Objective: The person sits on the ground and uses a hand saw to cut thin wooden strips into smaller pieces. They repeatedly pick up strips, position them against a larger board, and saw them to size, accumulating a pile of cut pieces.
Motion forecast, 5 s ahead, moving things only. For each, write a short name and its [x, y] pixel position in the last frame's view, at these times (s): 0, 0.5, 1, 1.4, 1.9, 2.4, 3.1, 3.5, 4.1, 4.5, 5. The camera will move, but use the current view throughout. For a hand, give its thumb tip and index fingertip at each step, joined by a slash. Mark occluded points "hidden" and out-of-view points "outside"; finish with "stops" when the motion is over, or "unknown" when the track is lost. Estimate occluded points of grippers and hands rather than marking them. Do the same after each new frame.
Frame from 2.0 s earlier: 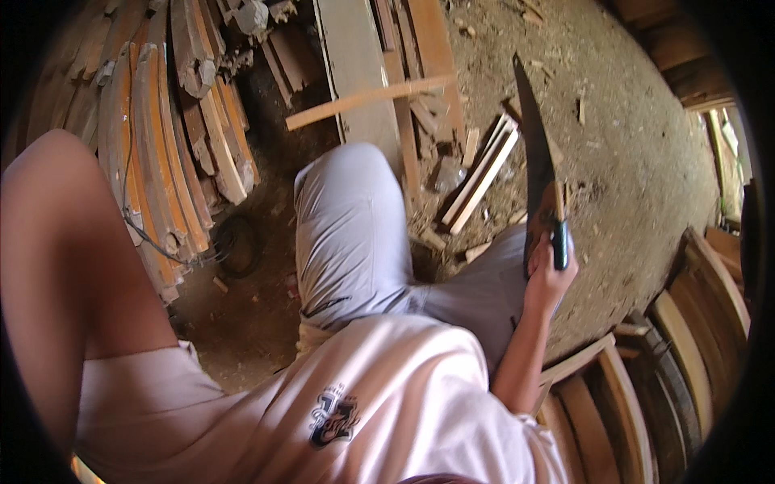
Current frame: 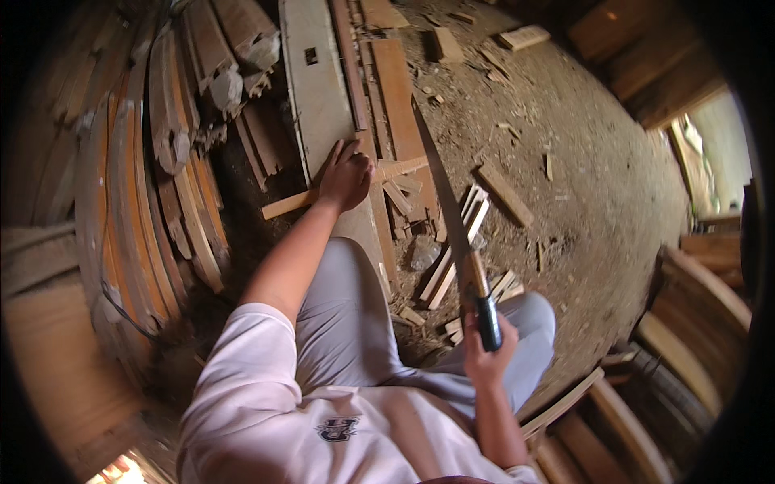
hand saw: [458, 236] [421, 241] [418, 245] [418, 246] [416, 248] [417, 236] [421, 264] [411, 239] [419, 278] [417, 262] [415, 268]
left hand: [369, 165]/[368, 162] [362, 177]/[359, 181] [378, 179]/[366, 180] [364, 176]/[361, 183] [374, 175]/[369, 180] [366, 175]/[361, 180] [366, 178]/[362, 181] [369, 179]/[367, 184] [371, 174]/[363, 178] [366, 174]/[364, 175] [364, 174]/[360, 177]
right hand: [472, 323]/[473, 322] [439, 313]/[439, 311] [436, 317]/[435, 314] [438, 321]/[437, 315] [425, 321]/[426, 314] [431, 313]/[433, 310] [429, 336]/[432, 331] [415, 308]/[418, 306] [427, 351]/[428, 350] [426, 335]/[428, 332] [419, 337]/[422, 334]

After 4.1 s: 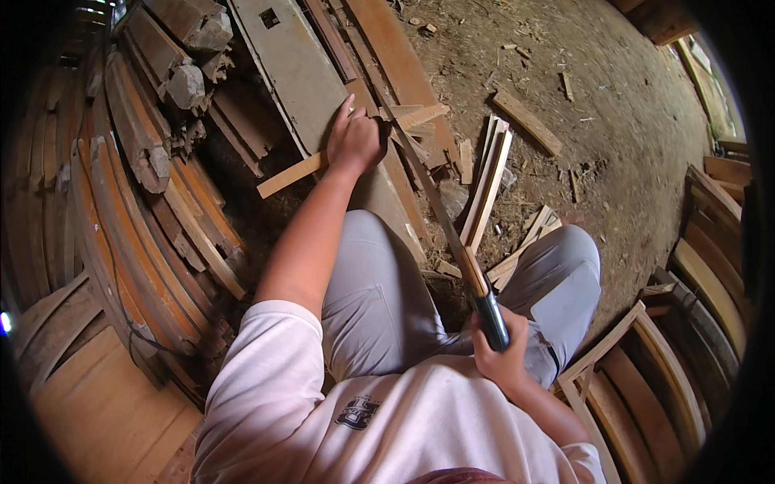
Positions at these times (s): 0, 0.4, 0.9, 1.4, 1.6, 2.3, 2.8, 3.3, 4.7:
hand saw: [454, 240] [449, 222] [447, 229] [456, 234] [456, 235] [451, 216] [441, 196] [464, 231] [458, 235]
right hand: [474, 322]/[476, 321] [472, 303]/[473, 300] [464, 306]/[466, 302] [480, 320]/[481, 315] [478, 321]/[480, 316] [477, 295]/[478, 289] [467, 278]/[469, 276] [492, 314]/[490, 307] [482, 315]/[485, 314]

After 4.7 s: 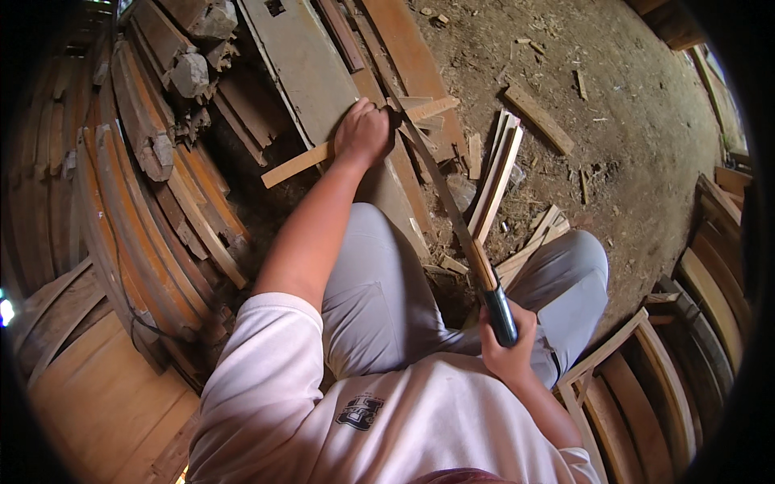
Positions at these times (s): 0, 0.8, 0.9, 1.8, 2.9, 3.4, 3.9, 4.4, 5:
hand saw: [463, 234] [443, 179] [462, 223] [451, 203] [471, 237] [466, 230] [464, 217] [465, 223] [456, 203]
right hand: [483, 317]/[486, 316] [464, 258]/[467, 258] [485, 304]/[486, 302] [470, 280]/[472, 277] [497, 324]/[498, 323] [488, 308]/[489, 307] [490, 313]/[490, 313] [484, 307]/[489, 303] [479, 280]/[481, 280]

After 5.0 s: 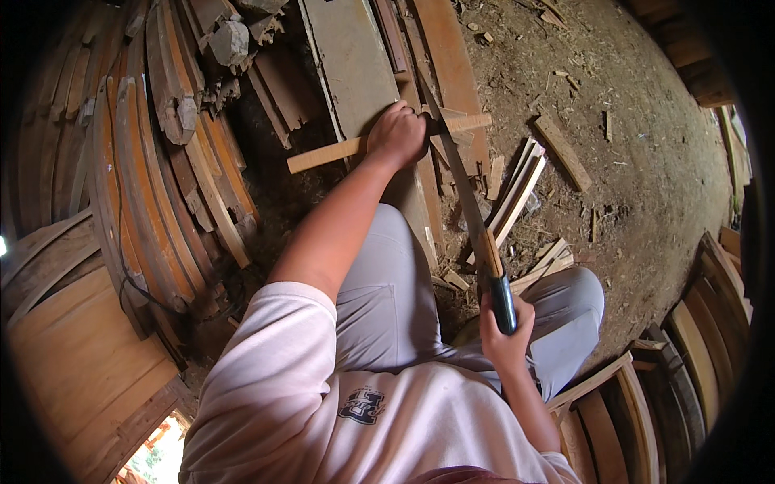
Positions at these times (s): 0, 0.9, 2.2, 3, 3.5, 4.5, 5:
hand saw: [475, 220] [515, 170] [528, 185] [523, 222] stops
thin wooden strip: [363, 145] [361, 146] [440, 201] [409, 208] [413, 156] [426, 195] [458, 193]
thin wooden strip: hidden hidden hidden hidden hidden [565, 175] [484, 185]
left hand: [412, 126]/[411, 131] [428, 123]/[420, 125] [504, 182]/[494, 196] [530, 182]/[502, 178] [453, 142]/[432, 151] [437, 77]/[446, 102] [468, 80]/[490, 93]
right hand: [484, 299]/[485, 299] [522, 265]/[520, 262] [487, 235]/[497, 223] [520, 198]/[515, 203] [517, 228]/[520, 209] [551, 218]/[552, 217] [472, 244]/[476, 208]

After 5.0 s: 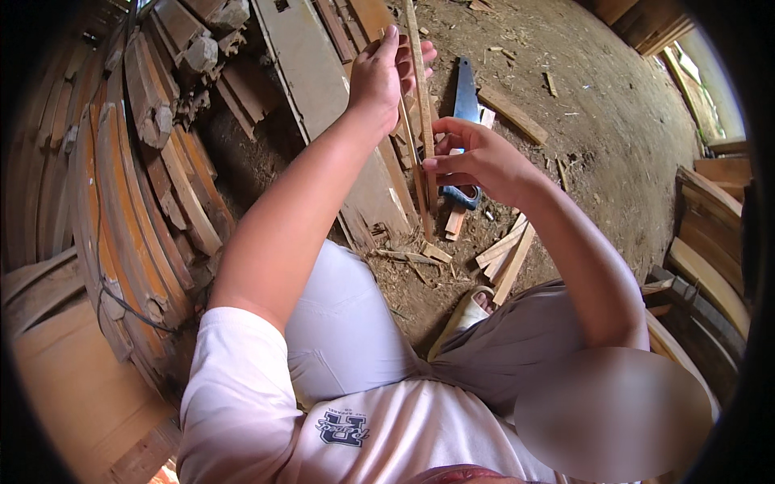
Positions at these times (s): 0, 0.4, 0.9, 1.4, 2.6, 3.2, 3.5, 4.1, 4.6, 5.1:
hand saw: [465, 111] [465, 111] [465, 111] [465, 111] [465, 111] [463, 123] [468, 122] [518, 56] [448, 39] [432, 44]
thin wooden strip: [407, 131] [408, 126] [410, 129] [409, 132] [377, 105] [347, 126] [350, 127] [349, 127] [353, 106] [352, 101]
thin wooden strip: [424, 106] [410, 120] [413, 124] [412, 127] [385, 100] [353, 123] [356, 124] [354, 124] [359, 101] [358, 97]
left hand: [390, 27]/[414, 40] [378, 30]/[398, 43] [380, 34]/[397, 41] [375, 33]/[397, 41] [408, 88]/[403, 68] [376, 100]/[377, 93] [381, 108]/[379, 95] [381, 111]/[375, 102] [384, 82]/[378, 74] [389, 73]/[378, 67]
right hand: [427, 159]/[426, 137] [417, 175]/[416, 152] [419, 179]/[417, 153] [417, 180]/[415, 151] [440, 189]/[443, 170] [449, 208]/[456, 195] [448, 197]/[452, 187] [520, 104]/[524, 124] [466, 113]/[475, 137] [472, 126]/[481, 143]

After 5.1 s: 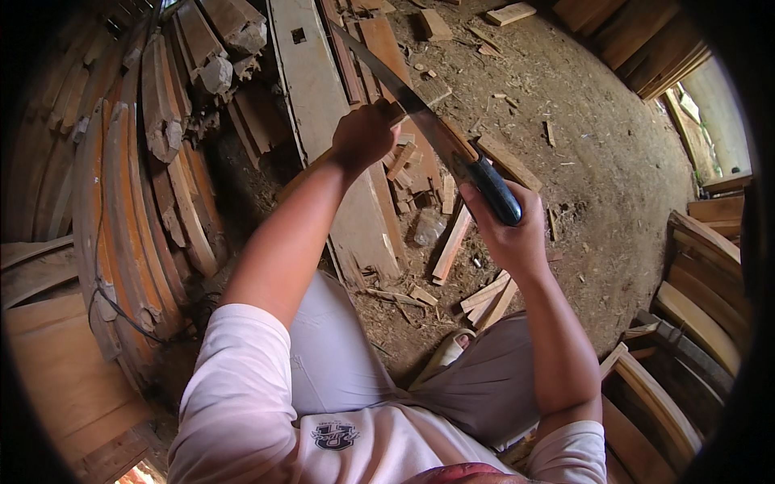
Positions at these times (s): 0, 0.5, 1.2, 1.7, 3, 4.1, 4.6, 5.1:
hand saw: [434, 126] [448, 129] [457, 157] [435, 190] [501, 154] [522, 135] [542, 181] [541, 161]
thin wooden strip: [357, 145] [371, 130] [340, 127] [342, 151] [354, 153] [480, 236] [477, 245] [480, 242]
thin wooden strip: [363, 142] [376, 126] [346, 122] [348, 148] [360, 150] [480, 227] [478, 237] [480, 234]
left hand: [395, 121]/[385, 113] [409, 107]/[396, 105] [376, 99]/[364, 101] [379, 128]/[379, 126] [386, 148]/[380, 132] [479, 299]/[477, 292] [478, 306]/[475, 299] [479, 307]/[476, 302]
right hand: [465, 190]/[472, 204] [490, 208]/[493, 220] [508, 237]/[511, 241] [454, 267]/[454, 264] [524, 197]/[519, 204] [587, 197]/[603, 179] [625, 298]/[631, 245] [615, 291]/[632, 238]

